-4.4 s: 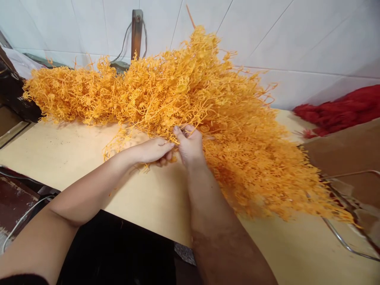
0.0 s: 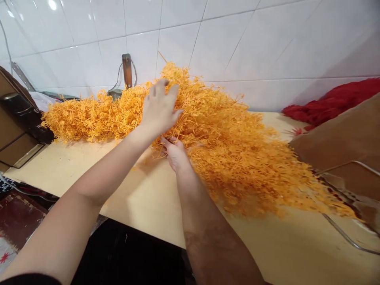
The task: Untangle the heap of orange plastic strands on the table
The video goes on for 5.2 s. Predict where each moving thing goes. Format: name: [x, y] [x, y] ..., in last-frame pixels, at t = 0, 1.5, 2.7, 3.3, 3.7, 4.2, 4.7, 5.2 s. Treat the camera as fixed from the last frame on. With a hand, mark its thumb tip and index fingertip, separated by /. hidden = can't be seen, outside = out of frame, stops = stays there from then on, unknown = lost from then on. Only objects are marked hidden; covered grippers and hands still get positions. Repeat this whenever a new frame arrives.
heap of orange plastic strands: [172, 115] [158, 111] stops
left hand: [182, 112]/[182, 95] [153, 128]/[151, 131] [148, 131]/[150, 128] [162, 139]/[158, 142] [164, 146]/[157, 154] [169, 168]/[154, 176] [159, 153]/[162, 156] [162, 143]/[160, 156]
right hand: [158, 136]/[163, 141] [173, 131]/[185, 123] [179, 124]/[180, 131] [164, 134]/[167, 139] [164, 138]/[167, 146] [172, 136]/[175, 145] [170, 133]/[172, 140] [168, 134]/[171, 141]

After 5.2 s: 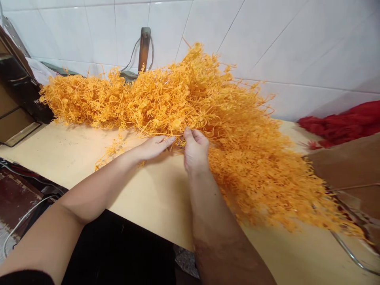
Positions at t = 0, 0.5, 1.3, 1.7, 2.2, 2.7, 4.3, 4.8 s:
heap of orange plastic strands: [177, 99] [178, 99] [178, 99] [178, 99] [179, 100] [180, 100] [186, 99] [185, 99]
left hand: [176, 137]/[172, 151] [186, 177]/[177, 185] [171, 142]/[171, 134] [168, 138]/[163, 142] [172, 159]/[171, 161] [181, 185]/[177, 188] [186, 129]/[174, 127] [205, 168]/[188, 180]
right hand: [185, 128]/[185, 137] [180, 133]/[184, 142] [181, 130]/[182, 139] [176, 132]/[179, 142] [177, 136]/[181, 143] [182, 137]/[184, 144] [175, 132]/[171, 133] unknown

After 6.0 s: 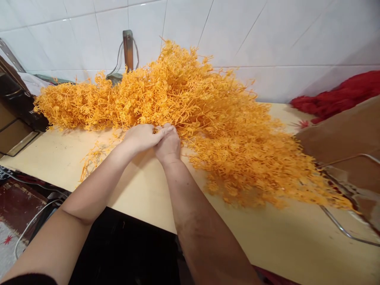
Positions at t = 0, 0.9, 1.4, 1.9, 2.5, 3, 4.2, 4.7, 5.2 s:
heap of orange plastic strands: [166, 97] [164, 100] [165, 98] [165, 98] [164, 99] [165, 100] [156, 102] stops
long branched orange plastic strand: [98, 153] [98, 153] [98, 153] [93, 163] [88, 172] [56, 183] [21, 216] [47, 203] [101, 194]
left hand: [169, 128]/[152, 141] [171, 174]/[163, 186] [306, 180]/[278, 179] [139, 135]/[137, 140] [107, 155]/[104, 161] [72, 165]/[72, 170] [87, 170]/[92, 166] [197, 142]/[205, 140] [118, 171]/[122, 165]

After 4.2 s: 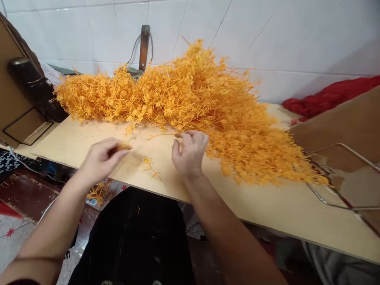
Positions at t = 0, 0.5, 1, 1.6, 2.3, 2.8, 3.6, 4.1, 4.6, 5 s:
long branched orange plastic strand: [102, 182] [101, 175] [141, 172] [135, 178] [131, 171] [130, 171] [144, 172] [152, 166] [146, 169] [141, 170]
small orange plastic sprig: hidden hidden hidden hidden [166, 156] [165, 154] [178, 142] [175, 140] [172, 141] [207, 147]
left hand: [130, 151]/[130, 149] [228, 128]/[231, 127] [144, 157]/[144, 152] [156, 156]/[160, 157] [147, 126]/[149, 126] [146, 125]/[148, 124] [179, 147]/[173, 151] [176, 135]/[168, 142] [175, 134]/[165, 144] [167, 128]/[159, 136]

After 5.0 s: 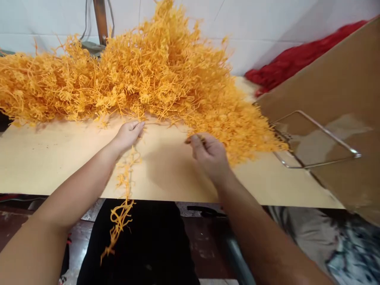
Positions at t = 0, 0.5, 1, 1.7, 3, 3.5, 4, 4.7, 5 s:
long branched orange plastic strand: [125, 182] [123, 181] [118, 176] [143, 161] hidden hidden hidden hidden hidden
small orange plastic sprig: [191, 140] [215, 124] hidden hidden hidden hidden hidden hidden hidden
short leafy orange plastic strand: hidden hidden hidden hidden hidden hidden hidden [138, 174] [123, 162]
left hand: [144, 123]/[137, 134] [139, 114]/[135, 130] [116, 106]/[122, 122] [122, 111]/[126, 125] unknown
right hand: [193, 132]/[191, 143] [178, 143]/[175, 141] [119, 190]/[126, 183] [145, 158]/[147, 157] [129, 184]/[132, 187] [127, 186]/[132, 188] [129, 181]/[134, 184] [116, 133]/[114, 146] [108, 159]/[119, 156]

